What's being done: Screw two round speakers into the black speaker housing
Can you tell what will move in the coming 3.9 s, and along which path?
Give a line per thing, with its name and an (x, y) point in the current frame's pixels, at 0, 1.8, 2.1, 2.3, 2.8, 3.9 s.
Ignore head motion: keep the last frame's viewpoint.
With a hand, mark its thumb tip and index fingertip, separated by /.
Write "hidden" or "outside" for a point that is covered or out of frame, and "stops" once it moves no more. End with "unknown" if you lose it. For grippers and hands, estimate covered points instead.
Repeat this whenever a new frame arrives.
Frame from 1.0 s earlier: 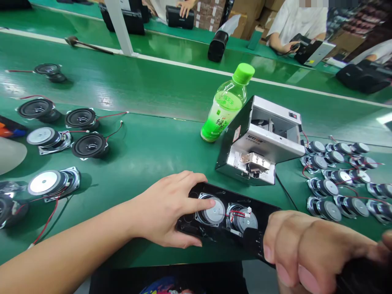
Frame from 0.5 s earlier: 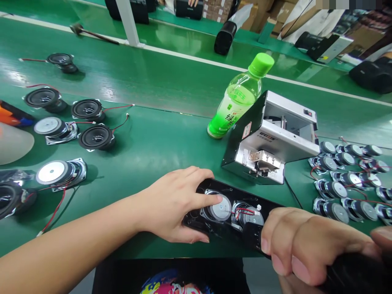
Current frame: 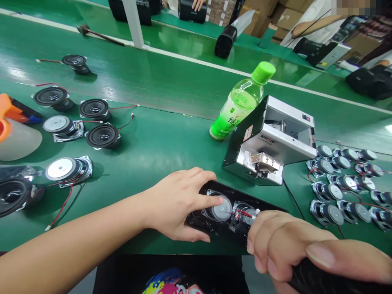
black electric screwdriver: (318, 278) hidden (293, 158) (272, 157) (270, 157) hidden
left hand: (209, 242)/(224, 201) (207, 252)/(218, 162) (209, 248)/(218, 170) (210, 247)/(218, 172) (209, 245)/(217, 174) (206, 246)/(217, 178)

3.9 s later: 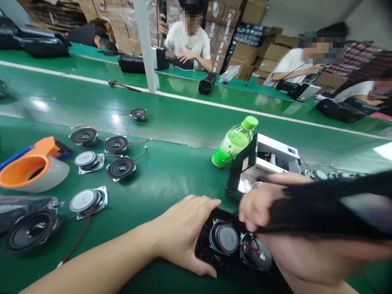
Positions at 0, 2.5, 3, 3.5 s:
black electric screwdriver: hidden (250, 287) outside hidden
left hand: (216, 284)/(222, 207) (215, 274)/(223, 206) (217, 280)/(223, 206) (211, 280)/(223, 206)

